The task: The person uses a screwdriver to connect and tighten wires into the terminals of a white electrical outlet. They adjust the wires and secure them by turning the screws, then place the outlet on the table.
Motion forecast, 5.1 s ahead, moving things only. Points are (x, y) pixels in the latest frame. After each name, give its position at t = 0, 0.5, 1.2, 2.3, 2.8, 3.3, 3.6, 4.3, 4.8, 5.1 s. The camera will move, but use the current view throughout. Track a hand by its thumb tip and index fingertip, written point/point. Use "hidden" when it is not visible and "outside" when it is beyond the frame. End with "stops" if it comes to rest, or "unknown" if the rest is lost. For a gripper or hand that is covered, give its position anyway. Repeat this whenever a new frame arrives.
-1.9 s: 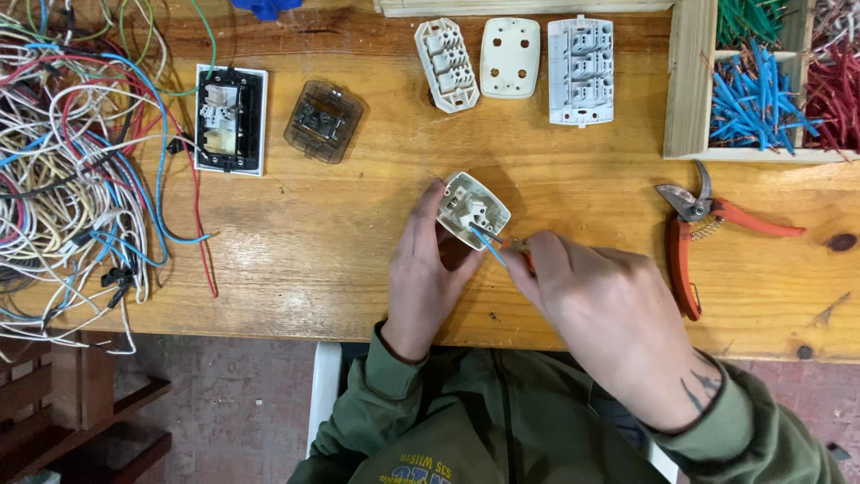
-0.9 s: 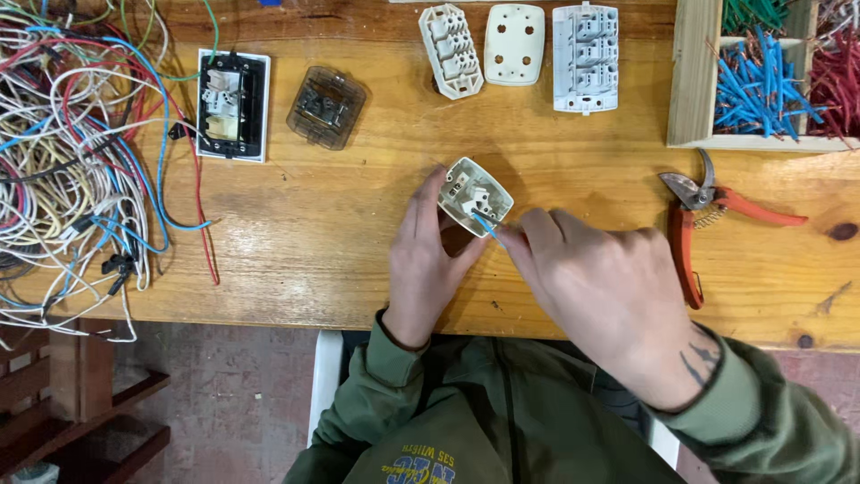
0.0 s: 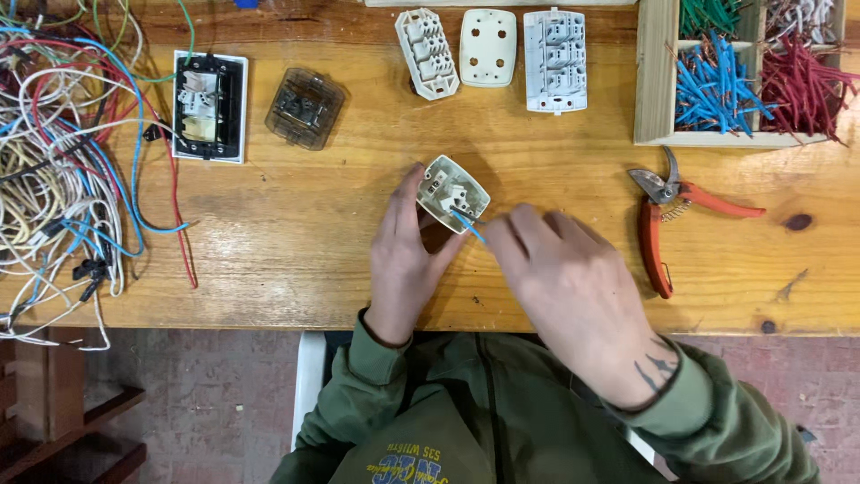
orange-handled screwdriver: (486, 226) (500, 229) (491, 260) (489, 249) (516, 261) (504, 257) (505, 257) (503, 257) (489, 247) (483, 244)
left hand: (467, 226)/(418, 170) (471, 227)/(422, 172) (478, 232)/(435, 178) (473, 235)/(424, 176) (466, 227)/(420, 172) (463, 232)/(423, 173) (461, 231)/(424, 172) (467, 232)/(427, 171) (462, 235)/(420, 174) (462, 233)/(419, 173)
right hand: (536, 243)/(510, 243) (520, 249)/(498, 230) (488, 249)/(493, 249) (473, 254)/(492, 234) (516, 257)/(527, 263) (506, 253)/(516, 262) (509, 254)/(518, 262) (496, 269)/(516, 267) (531, 257)/(511, 234) (503, 257)/(485, 233)

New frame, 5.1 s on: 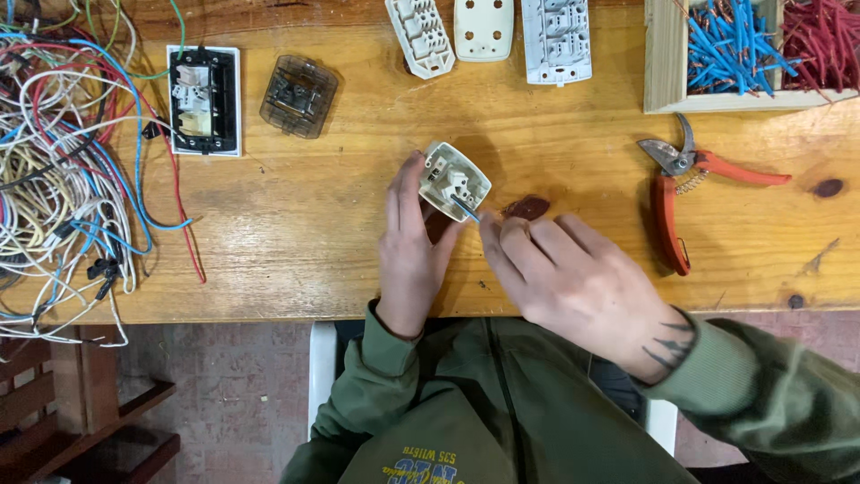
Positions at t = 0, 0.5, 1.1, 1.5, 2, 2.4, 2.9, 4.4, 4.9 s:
orange-handled screwdriver: (488, 226) (513, 229) (509, 223) (507, 226) (492, 225) (491, 218) (506, 224) (493, 225) (511, 226)
right hand: (509, 239)/(489, 214) (519, 237)/(543, 251) (485, 241)/(485, 206) (493, 228)/(528, 227) (481, 251)/(478, 228) (524, 224)/(506, 227) (494, 228)/(559, 251) (517, 223)/(465, 220) (504, 236)/(538, 236)

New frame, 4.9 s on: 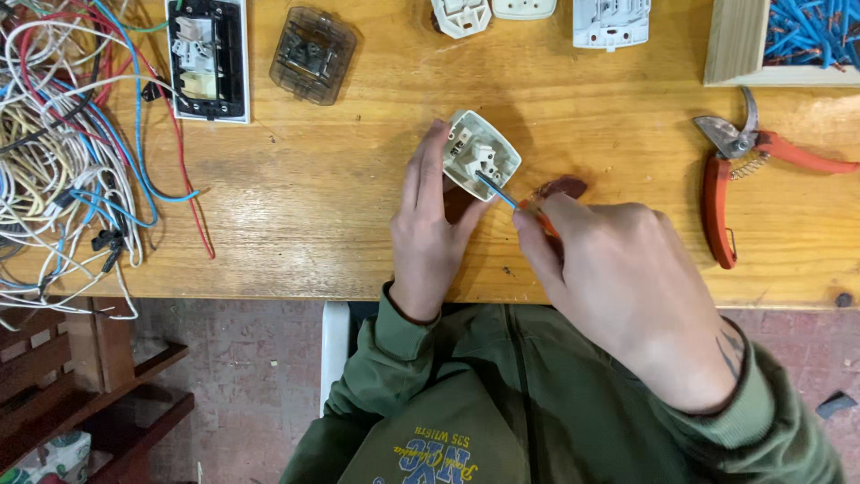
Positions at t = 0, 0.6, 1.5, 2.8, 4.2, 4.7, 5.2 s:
orange-handled screwdriver: (532, 212) (515, 197) (533, 206) (519, 218) (507, 242) (557, 233) (539, 225)
right hand: (524, 223)/(561, 224) (582, 215)/(518, 182) (540, 205)/(561, 213) (508, 209)/(520, 215) (492, 223)/(501, 236) (560, 240)/(582, 235) (547, 227)/(558, 229)

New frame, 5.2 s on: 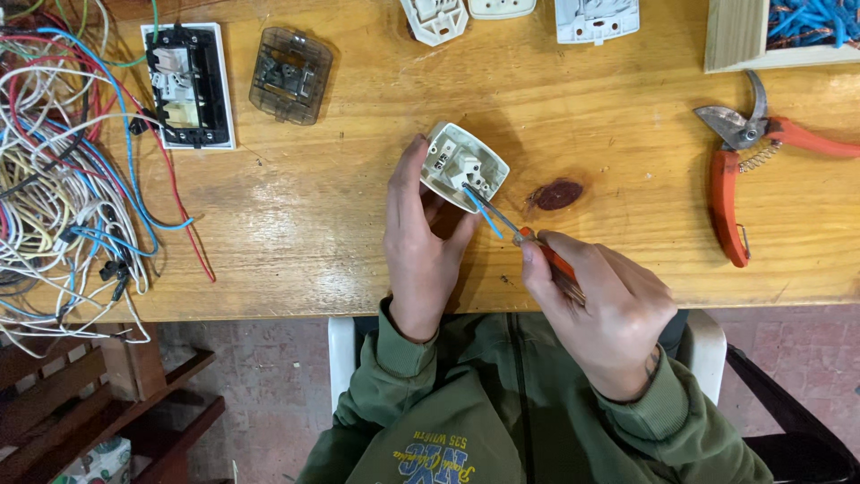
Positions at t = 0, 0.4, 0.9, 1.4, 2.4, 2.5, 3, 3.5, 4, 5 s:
orange-handled screwdriver: (527, 238) (525, 242) (529, 236) (528, 243) (540, 238) (540, 236) (523, 224) (510, 221) (523, 229) (509, 223)
short blue wire: (484, 214) (485, 215) (487, 217) (492, 219) (502, 212) (503, 212) (491, 206) (490, 206) (497, 211) (488, 208)
right hand: (534, 240)/(546, 241) (524, 247)/(540, 242) (525, 237)/(561, 265) (518, 243)/(556, 267) (547, 235)/(555, 211) (563, 233)/(586, 217) (561, 187)/(565, 236) (567, 240)/(524, 227) (508, 247)/(551, 231) (501, 231)/(541, 247)

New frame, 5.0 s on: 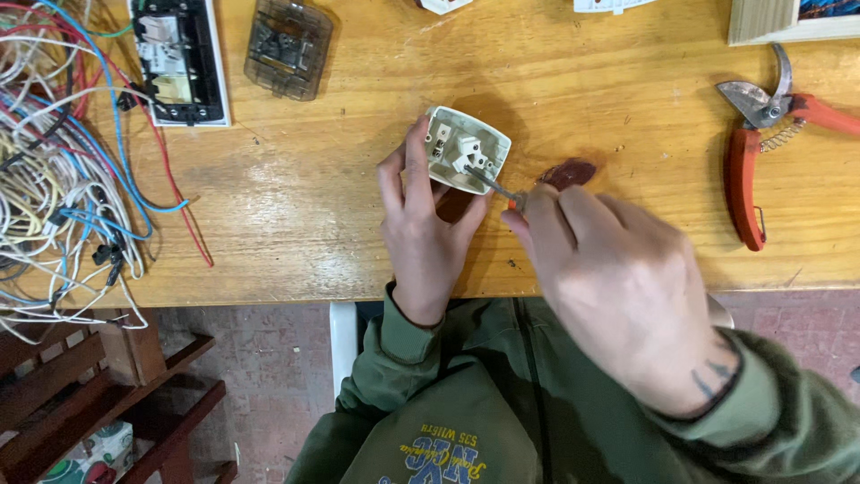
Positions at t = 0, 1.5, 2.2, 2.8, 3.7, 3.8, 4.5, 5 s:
orange-handled screwdriver: (519, 202) (540, 213) (516, 204) (532, 207) (535, 215) (530, 211) (527, 203) (504, 216)
right hand: (510, 210)/(552, 226) (547, 212)/(588, 260) (583, 209)/(572, 250) (535, 217)/(554, 172) (551, 227)/(532, 210) (569, 213)/(537, 216) (527, 221)/(568, 224) (495, 260)/(495, 215)

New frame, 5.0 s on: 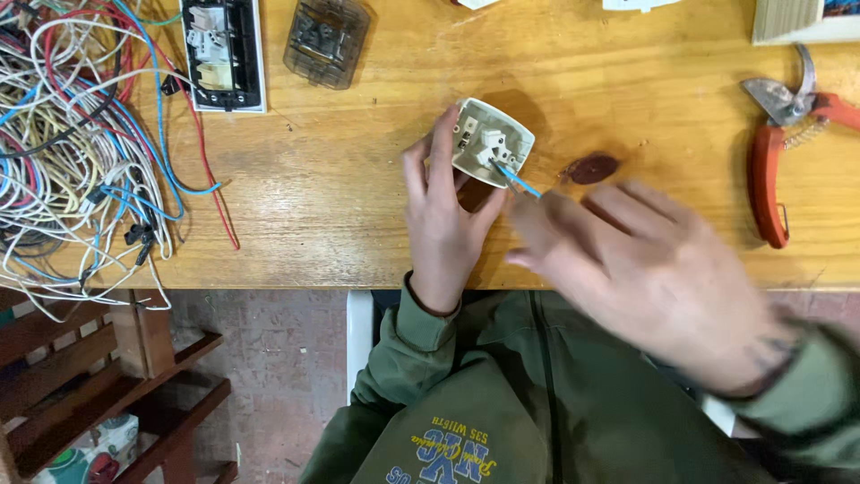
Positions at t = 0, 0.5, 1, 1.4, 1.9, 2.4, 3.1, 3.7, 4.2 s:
orange-handled screwdriver: (528, 199) (549, 195) (546, 199) (542, 196) (541, 195) (549, 198) (557, 183) (547, 189) (534, 188)
right hand: (517, 244)/(521, 196) (552, 211)/(573, 192) (528, 225)/(564, 201) (529, 226)/(576, 228) (550, 197)/(578, 217) (536, 244)/(587, 207) (574, 198)/(561, 186) (532, 197)/(592, 216) (527, 243)/(546, 188)

